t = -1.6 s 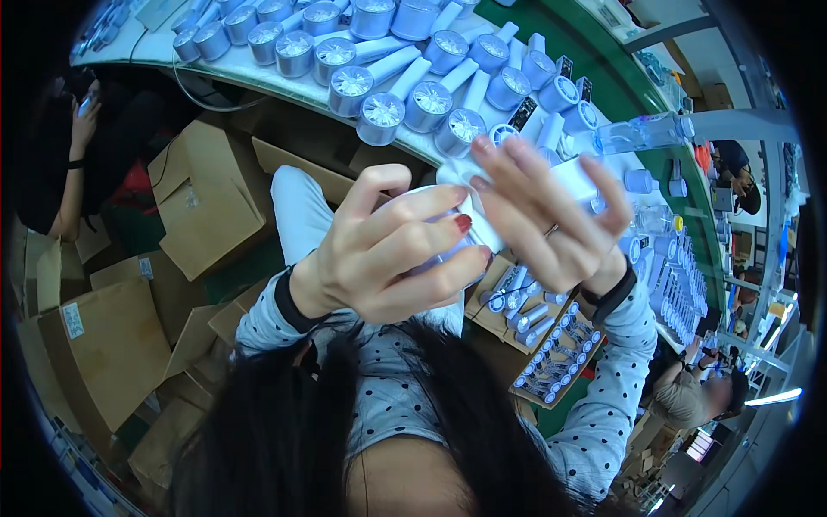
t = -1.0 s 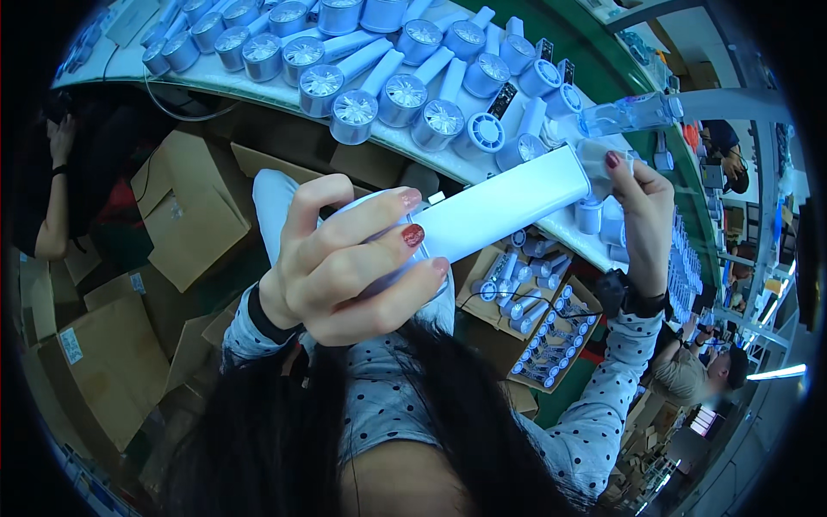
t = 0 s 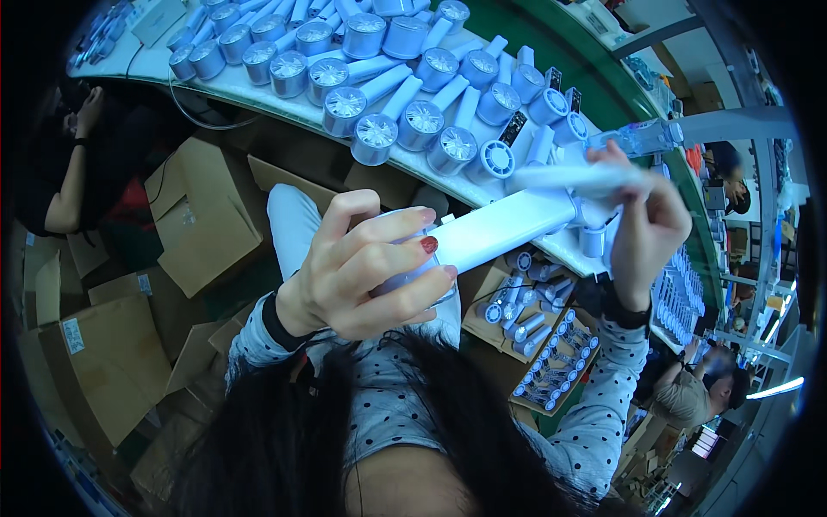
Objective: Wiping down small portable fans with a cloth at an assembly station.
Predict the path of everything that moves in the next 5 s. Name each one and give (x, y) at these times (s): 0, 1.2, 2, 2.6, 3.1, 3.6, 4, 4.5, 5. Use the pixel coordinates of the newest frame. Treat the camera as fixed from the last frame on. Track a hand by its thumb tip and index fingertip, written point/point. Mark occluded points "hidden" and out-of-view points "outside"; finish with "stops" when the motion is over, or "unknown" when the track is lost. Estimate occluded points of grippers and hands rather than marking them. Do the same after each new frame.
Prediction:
white wiping cloth: (581, 178) outside outside (477, 19) (436, 256) (484, 268) (442, 208) (474, 244) (523, 224)
lavender handheld fan: (452, 240) (151, 117) (160, 55) (150, 57) stops
lavender handheld fan: hidden hidden outside outside (416, 190) (450, 237) (432, 247) (431, 277) (439, 271)
left hand: (441, 285)/(447, 273) (113, 151)/(132, 126) (157, 63)/(142, 67) (159, 73)/(144, 71) (364, 179)/(371, 151) (443, 252)/(455, 282) (442, 250)/(435, 219) (452, 277)/(445, 256) (444, 294)/(452, 294)
right hand: (619, 184)/(612, 170) outside outside outside (414, 235)/(423, 216) (499, 266)/(492, 253) (475, 273)/(467, 219) (494, 260)/(490, 222) (522, 234)/(524, 208)

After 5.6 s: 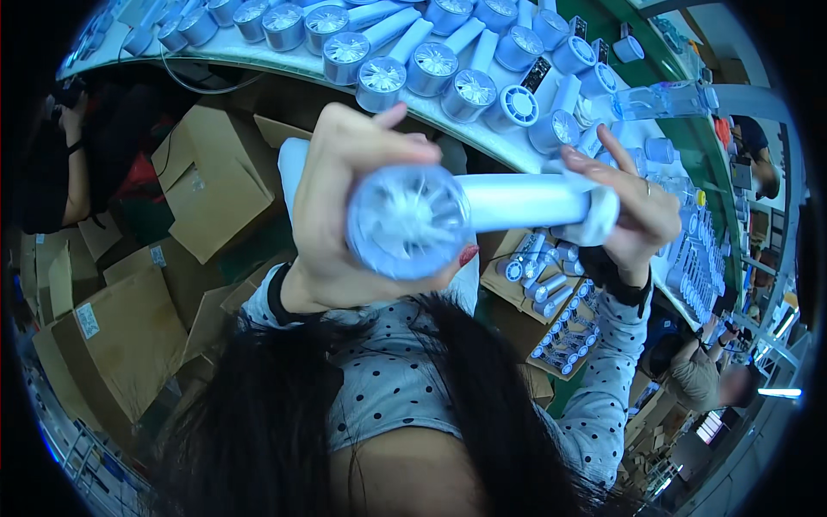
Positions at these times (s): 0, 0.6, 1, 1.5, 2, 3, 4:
white wiping cloth: (594, 215) (592, 171) (454, 136) (488, 126) (521, 46) hidden (501, 215)
lavender handheld fan: (459, 213) (442, 168) (412, 152) (290, 142) (137, 52) (152, 30) hidden
lavender handheld fan: (628, 47) (628, 47) (628, 47) (628, 47) (628, 47) outside (452, 105)
left hand: (462, 237)/(438, 166) (419, 149)/(406, 133) (455, 160)/(404, 116) (260, 158)/(245, 117) (142, 46)/(124, 65) (128, 60)/(108, 77) (438, 145)/(420, 95)
right hand: (574, 204)/(581, 167) (609, 193)/(597, 137) (486, 195)/(464, 143) (498, 131)/(488, 105) (530, 52)/(521, 46) outside (520, 187)/(494, 205)

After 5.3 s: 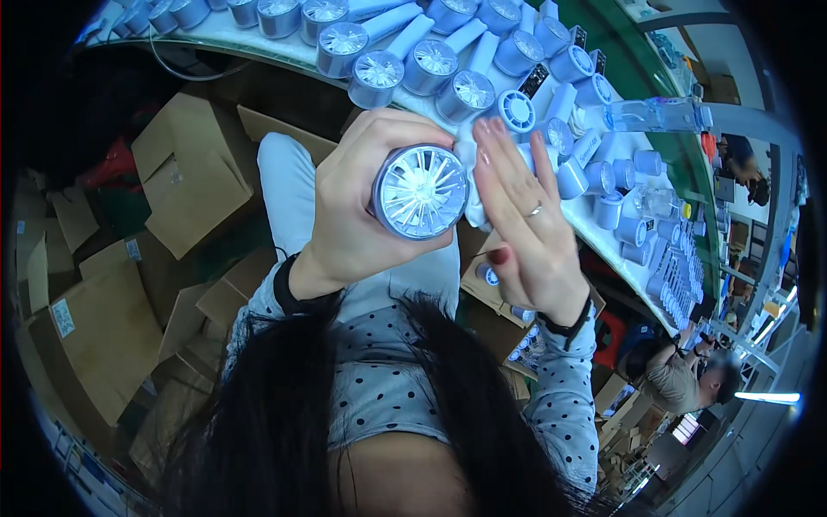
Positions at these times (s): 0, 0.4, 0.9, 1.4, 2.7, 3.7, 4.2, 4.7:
white wiping cloth: (472, 174) (497, 203) (541, 208) (549, 212) (548, 154) (460, 131) (414, 124) (449, 201)
lavender handheld fan: (437, 190) (451, 223) (464, 243) (465, 248) (460, 208) (457, 168) (420, 167) (368, 120)
left hand: (441, 209)/(439, 137) (455, 240)/(458, 177) (467, 259)/(477, 234) (468, 273)/(485, 269) (463, 239)/(480, 246) (480, 204)/(434, 126) (447, 171)/(410, 124) (391, 171)/(357, 158)
right hand: (488, 218)/(488, 147) (509, 219)/(513, 181) (541, 227)/(541, 192) (554, 214)/(550, 188) (571, 218)/(549, 155) (516, 183)/(497, 139) (516, 183)/(486, 137) (471, 152)/(441, 170)

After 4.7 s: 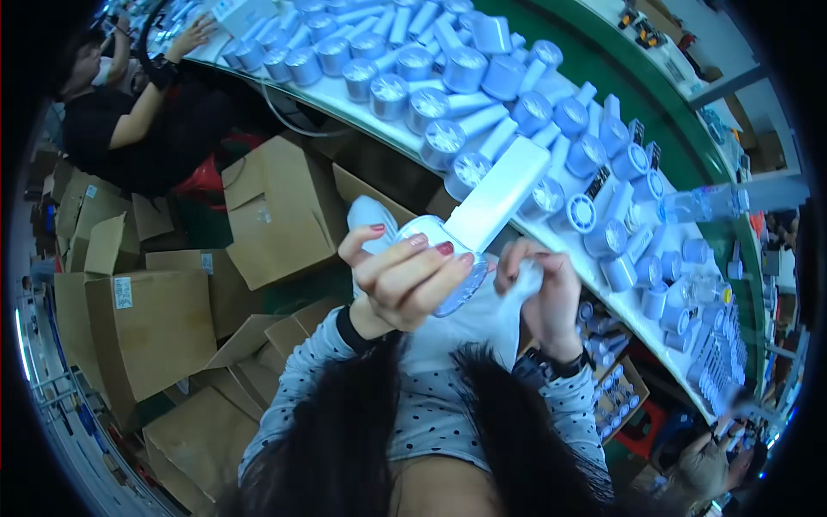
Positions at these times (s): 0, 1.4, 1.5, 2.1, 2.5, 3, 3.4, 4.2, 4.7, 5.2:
white wiping cloth: (518, 295) (472, 257) (470, 253) (452, 265) (448, 282) (466, 344) (480, 392) (490, 384) (530, 352) (558, 305)
lavender handheld fan: (468, 226) (272, 1) (272, 1) (271, 4) hidden hidden hidden hidden hidden hidden
left hand: (480, 268)/(463, 260) outside/(253, 1) outside/(252, 0) (283, 3)/(258, 5) outside/(230, 3) outside outside (212, 468)/(198, 424) (407, 393)/(459, 372) (548, 299)/(557, 286)
right hand: (540, 257)/(516, 270) (448, 249)/(455, 250) (444, 249)/(452, 248) (429, 257)/(437, 250) (435, 273)/(443, 269) (467, 339)/(473, 333) (469, 384)/(475, 380) (481, 373)/(487, 369) (520, 355)/(533, 333) (576, 325)/(601, 298)

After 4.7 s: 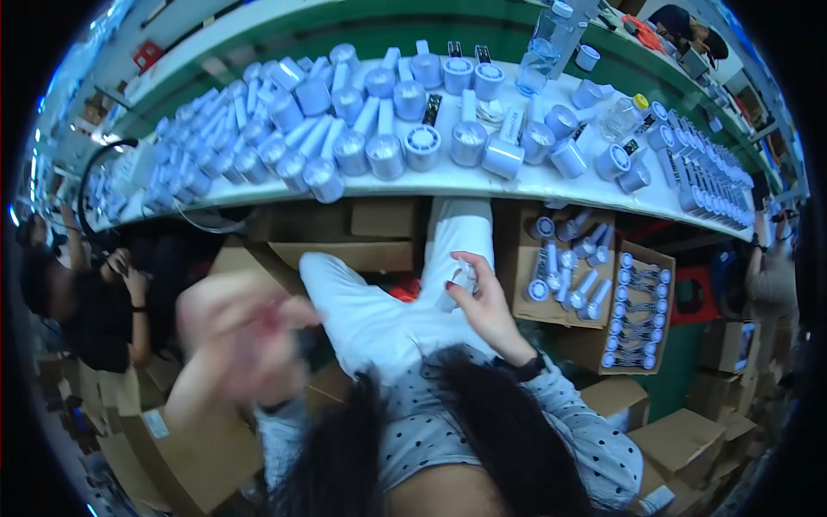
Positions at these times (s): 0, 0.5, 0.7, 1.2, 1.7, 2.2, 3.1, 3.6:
white wiping cloth: (461, 278) (444, 219) (432, 213) (388, 178) (394, 160) (404, 176) (405, 183) (401, 185)
small clear bottle with yellow cap: (623, 118) (623, 118) (623, 118) (634, 87) (480, 154) (461, 166) (454, 174) (454, 187)
left hand: (283, 333)/(274, 279) (436, 222)/(442, 208) (432, 208)/(441, 202) (402, 178)/(408, 162) (362, 159)/(396, 139) (367, 168)/(409, 151) (371, 175)/(410, 158) (370, 178)/(407, 159)
right hand: (452, 286)/(452, 260) (470, 222)/(474, 183) (599, 114)/(633, 107) (640, 92)/(664, 98) (494, 176)/(474, 123) (486, 185)/(466, 142) (477, 192)/(453, 144) (478, 204)/(459, 159)

